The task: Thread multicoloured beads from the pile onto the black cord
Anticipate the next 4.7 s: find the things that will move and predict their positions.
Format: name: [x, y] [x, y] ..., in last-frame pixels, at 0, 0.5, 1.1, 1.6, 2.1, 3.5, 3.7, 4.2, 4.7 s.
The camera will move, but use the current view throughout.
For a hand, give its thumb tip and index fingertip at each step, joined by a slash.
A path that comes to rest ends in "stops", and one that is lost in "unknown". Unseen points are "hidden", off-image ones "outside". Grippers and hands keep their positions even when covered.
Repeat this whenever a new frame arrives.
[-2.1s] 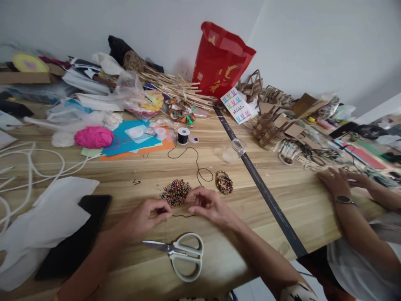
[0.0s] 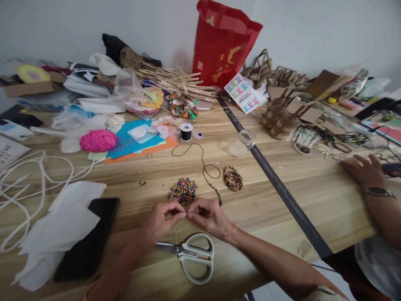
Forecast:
left hand: [185, 213]/[185, 218] [184, 214]/[183, 221] [183, 214]/[181, 221] [174, 205]/[175, 206] [176, 207]/[180, 208] [178, 204]/[180, 207] stops
right hand: [188, 215]/[189, 218] [190, 216]/[186, 218] [188, 217]/[189, 221] [197, 198]/[199, 201] [195, 198]/[196, 201] [204, 191]/[205, 194] [204, 191]/[205, 194] [209, 187]/[210, 190] [213, 185]/[213, 188]

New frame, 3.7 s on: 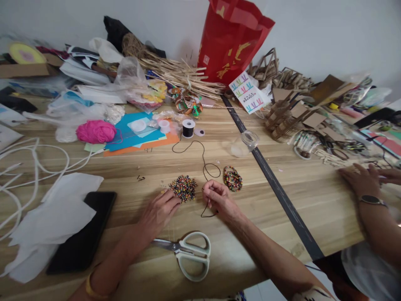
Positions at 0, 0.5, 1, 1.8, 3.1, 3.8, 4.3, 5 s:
left hand: [180, 201]/[181, 204] [180, 201]/[181, 205] [179, 201]/[182, 205] [177, 212]/[178, 215] [180, 220]/[179, 217] stops
right hand: [205, 190]/[205, 194] [211, 187]/[211, 190] [214, 185]/[214, 188] [186, 223]/[186, 226] [187, 218]/[188, 222] stops

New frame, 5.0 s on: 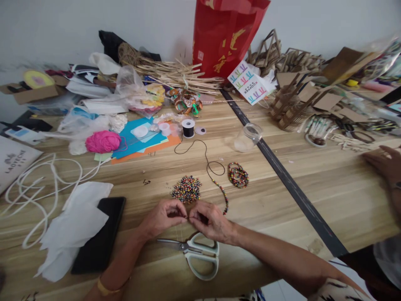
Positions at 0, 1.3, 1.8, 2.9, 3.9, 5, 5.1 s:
left hand: [187, 221]/[185, 218] [187, 222]/[184, 218] [187, 221]/[185, 217] [187, 218]/[187, 220] [187, 220]/[187, 218] [186, 214]/[185, 217] [185, 213]/[184, 216]
right hand: [191, 219]/[192, 223] [191, 220]/[192, 222] [191, 219]/[192, 222] [191, 218]/[192, 221] [190, 219]/[192, 219] [196, 219]/[201, 221] [197, 217]/[205, 220]

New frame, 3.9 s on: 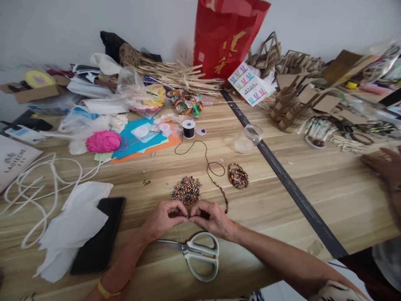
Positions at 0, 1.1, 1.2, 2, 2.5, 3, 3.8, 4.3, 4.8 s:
left hand: [187, 221]/[187, 219] [186, 215]/[185, 218] [185, 214]/[184, 217] [178, 202]/[178, 204] [176, 202]/[179, 204] stops
right hand: [190, 220]/[192, 220] [196, 220]/[201, 222] [197, 218]/[205, 221] [194, 210]/[194, 215] stops

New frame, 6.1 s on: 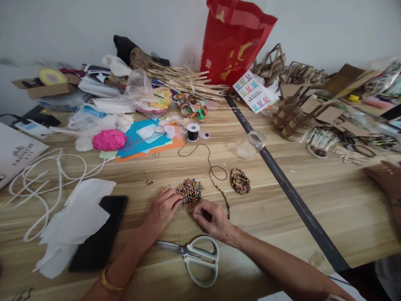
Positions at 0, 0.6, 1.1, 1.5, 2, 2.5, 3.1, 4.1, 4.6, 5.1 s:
small bead: hidden [179, 200] [183, 201] [188, 208] [189, 211] [189, 213] [190, 214] [189, 215] stops
left hand: [181, 199]/[183, 201] [177, 200]/[180, 203] [181, 203]/[185, 204] [185, 211]/[187, 211] [187, 213]/[186, 211] [189, 214]/[186, 214] [190, 216]/[188, 215] stops
right hand: [195, 216]/[196, 219] [190, 234]/[190, 236] [220, 196]/[220, 197] [217, 197]/[218, 198] [192, 211]/[193, 214] [193, 214]/[194, 218] [194, 218]/[194, 221] [191, 217]/[193, 219] [190, 218]/[192, 218] [187, 221]/[190, 216]

